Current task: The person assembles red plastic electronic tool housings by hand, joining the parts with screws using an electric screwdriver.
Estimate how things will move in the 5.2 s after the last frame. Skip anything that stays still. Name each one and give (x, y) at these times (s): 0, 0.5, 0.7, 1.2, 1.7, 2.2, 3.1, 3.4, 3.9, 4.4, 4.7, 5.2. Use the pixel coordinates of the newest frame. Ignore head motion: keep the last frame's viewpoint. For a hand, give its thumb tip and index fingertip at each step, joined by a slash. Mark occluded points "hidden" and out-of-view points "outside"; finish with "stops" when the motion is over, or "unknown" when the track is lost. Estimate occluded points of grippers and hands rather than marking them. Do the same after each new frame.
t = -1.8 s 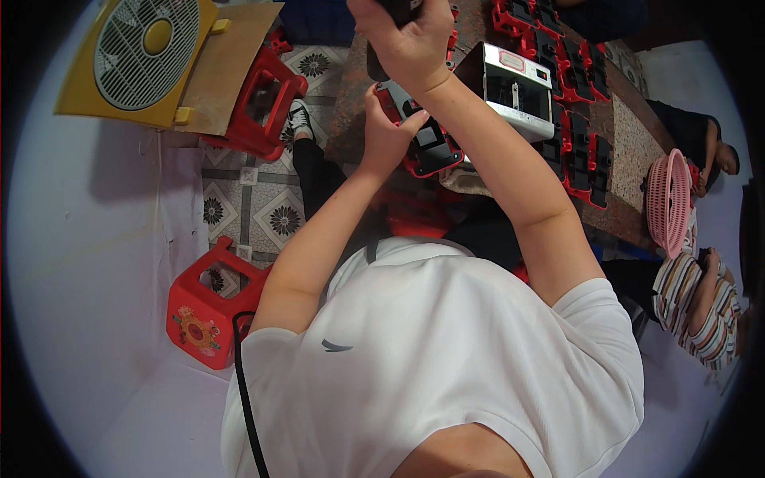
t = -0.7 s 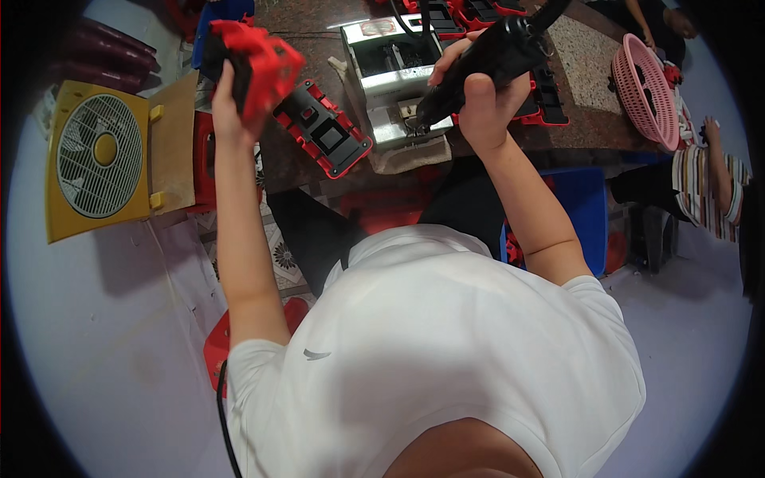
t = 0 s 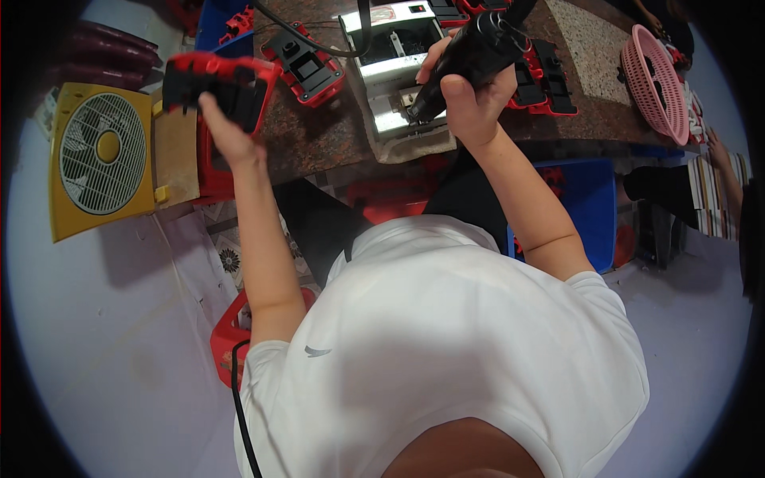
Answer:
black electric screwdriver: (470, 62) (378, 70) (370, 69) (345, 65) (314, 73) (453, 65) (319, 91) outside (475, 42) (426, 64) (360, 80) (296, 103)
red and black plastic housing: (222, 91) (292, 137) (288, 140) (280, 140) (284, 134) (295, 133) (273, 139) (281, 137) (296, 130) (299, 132) (286, 139) (264, 147)
left hand: (207, 93)/(220, 71) (289, 126)/(272, 124) (290, 119)/(259, 120) (297, 117)/(277, 113) (299, 115)/(279, 112) (299, 115)/(278, 112) (308, 112)/(283, 113) (307, 113)/(284, 112) (303, 113)/(284, 113) (302, 113)/(282, 113) (306, 111)/(283, 110) (303, 113)/(276, 112)
right hand: (439, 78)/(449, 35) (414, 67)/(375, 20) (364, 54)/(351, 40) (302, 100)/(325, 56) (301, 88)/(301, 36) (444, 75)/(434, 28) (321, 118)/(300, 54) outside (496, 41)/outside (427, 37)/(419, 15) (351, 78)/(346, 39) (263, 142)/(276, 77)

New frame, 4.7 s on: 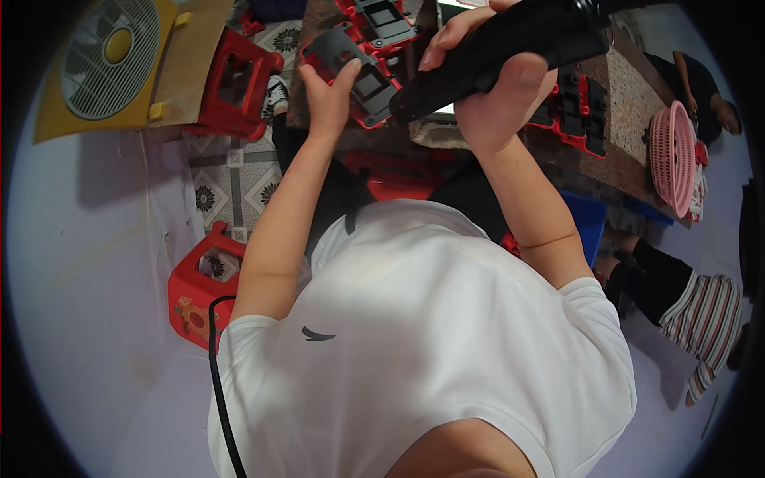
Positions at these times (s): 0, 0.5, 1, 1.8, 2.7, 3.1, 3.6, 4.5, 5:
black electric screwdriver: (502, 54) (428, 40) (404, 41) (564, 44) outside outside outside (552, 64) (555, 72)
red and black plastic housing: (353, 76) (348, 73) (346, 74) (355, 78) (357, 79) (358, 77) (361, 80) (362, 56) (371, 83)
left hand: (357, 61)/(328, 52) (355, 60)/(322, 51) (358, 65)/(325, 49) (353, 62)/(325, 50) (356, 65)/(329, 47) (362, 66)/(331, 47) (362, 68)/(332, 48) (362, 40)/(334, 26) (370, 67)/(341, 52)
right hand: (515, 50)/(493, 9) (373, 62)/(401, 4) (361, 110)/(371, 1) (601, 43)/outside outside outside outside (538, 60)/(538, 31) (564, 78)/(556, 33)

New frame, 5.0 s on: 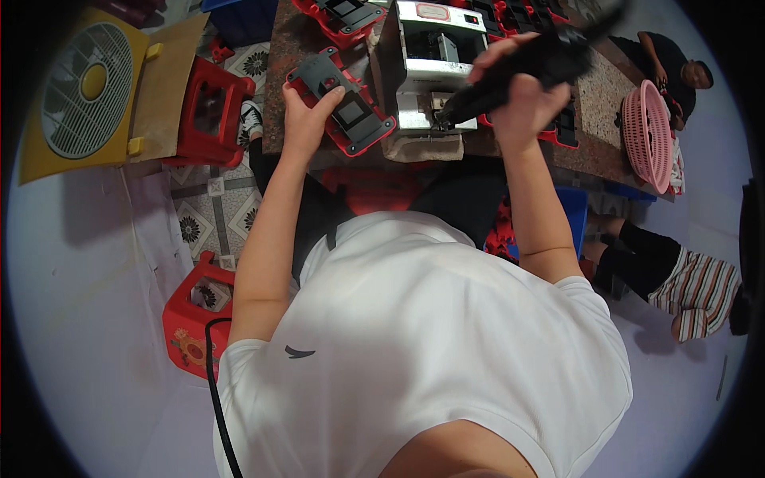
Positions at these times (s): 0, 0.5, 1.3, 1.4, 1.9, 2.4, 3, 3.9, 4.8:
black electric screwdriver: (516, 75) (518, 89) (281, 22) (272, 15) outside (554, 56) (496, 122) (547, 139) (604, 143)
red and black plastic housing: (341, 14) (341, 14) (341, 14) (341, 14) (341, 14) (341, 14) (341, 35) hidden hidden
red and black plastic housing: (341, 103) (340, 100) (345, 99) (343, 99) (344, 106) (303, 73) (276, 84) hidden hidden
left hand: (339, 87)/(310, 74) (340, 87)/(310, 73) (348, 89)/(319, 66) (346, 88)/(318, 68) (346, 88)/(310, 66) (295, 66)/(304, 39) (263, 57)/(279, 29) (566, 301)/(583, 279) outside
right hand: (525, 82)/(516, 36) (517, 91)/(511, 47) outside outside (234, 13)/outside (621, 76)/(566, 11) (487, 109)/(494, 92) (539, 140)/(538, 132) (622, 145)/(604, 126)

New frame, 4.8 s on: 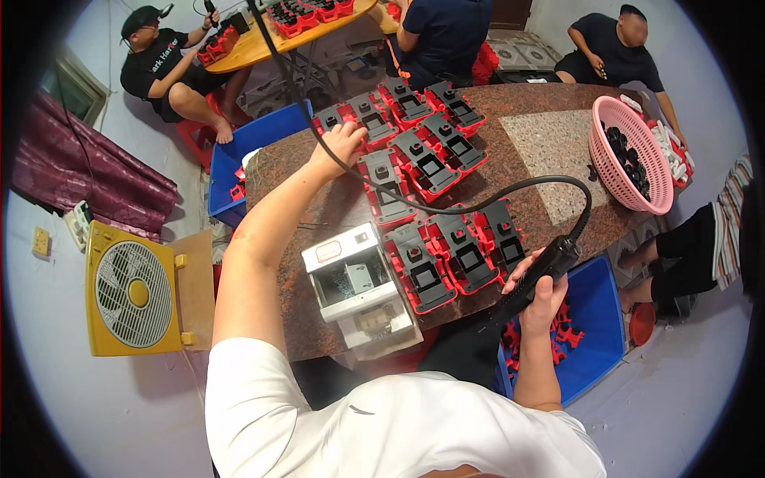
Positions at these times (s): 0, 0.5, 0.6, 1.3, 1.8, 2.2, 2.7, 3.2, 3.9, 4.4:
black electric screwdriver: (532, 281) (515, 286) (511, 288) (454, 324) (378, 322) (370, 343) (334, 358) (291, 352) (355, 359) (348, 337)
red and black plastic housing: (331, 125) (316, 136) (298, 151) (251, 286) (290, 338) (297, 326) (303, 326) stops
red and black plastic housing: (372, 119) (353, 127) (333, 138) (291, 265) stops
left hand: (358, 152)/(364, 129) (356, 156)/(350, 142) (335, 160)/(326, 148) (295, 311)/(282, 290) (285, 329)/(249, 313) (293, 318)/(260, 300) (295, 317)/(277, 304) stops
right hand: (548, 278)/(536, 251) (526, 285)/(515, 255) (526, 285)/(513, 253) (480, 325)/(457, 270) (344, 320)/(358, 300) (339, 357)/(356, 324) (318, 364)/(318, 308) (266, 355)/(275, 324) (345, 379)/(344, 317) (338, 348)/(339, 301)

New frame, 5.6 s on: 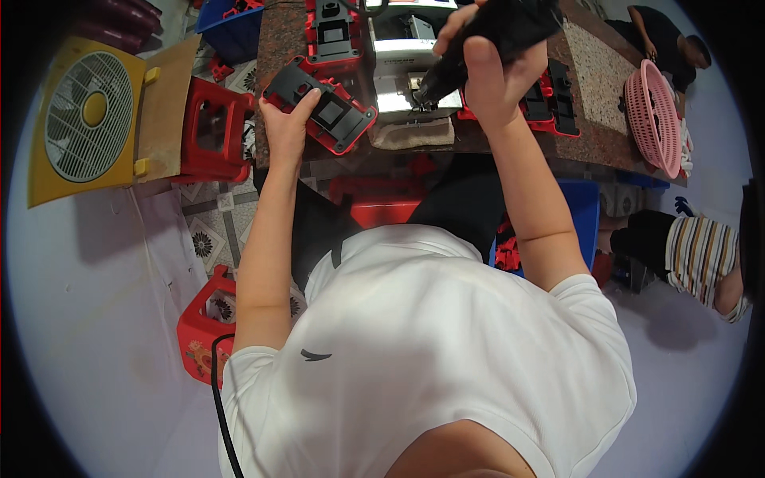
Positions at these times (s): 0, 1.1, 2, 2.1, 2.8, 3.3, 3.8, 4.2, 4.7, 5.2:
black electric screwdriver: (488, 45) (386, 59) (471, 46) (480, 51) (372, 4) (267, 7) (251, 16) (397, 8) (459, 31) (232, 35)
right hand: (462, 32)/(478, 9) (349, 88)/(362, 32) (441, 46)/(462, 0) (460, 53)/(471, 8) outside outside outside outside (427, 18)/outside outside

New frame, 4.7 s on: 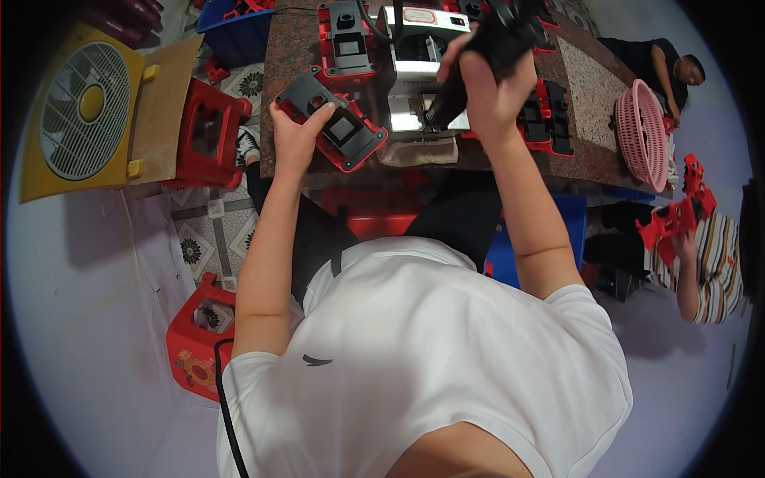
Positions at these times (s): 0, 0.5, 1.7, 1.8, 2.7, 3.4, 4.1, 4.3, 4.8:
black electric screwdriver: (484, 62) (274, 39) (289, 8) (459, 3) (525, 83) (509, 94) (476, 87) (457, 80) (398, 80)
red and black plastic housing: (331, 119) (329, 122) (331, 124) (336, 58) stops
red and black plastic housing: (347, 42) (347, 42) (347, 42) (347, 42) (315, 68) (314, 124) (323, 125) stops
left hand: (329, 105)/(297, 93) (338, 105)/(300, 90) (335, 105)/(291, 91) (327, 68)/(277, 54) (283, 47)/(301, 45) (297, 113)/(278, 101) (316, 114)/(289, 99) stops
right hand: (459, 48)/(465, 26) outside outside outside (500, 89)/(509, 59) (462, 93)/(499, 64) (500, 64)/(468, 31) (438, 71)/(428, 47) (384, 76)/(398, 16)

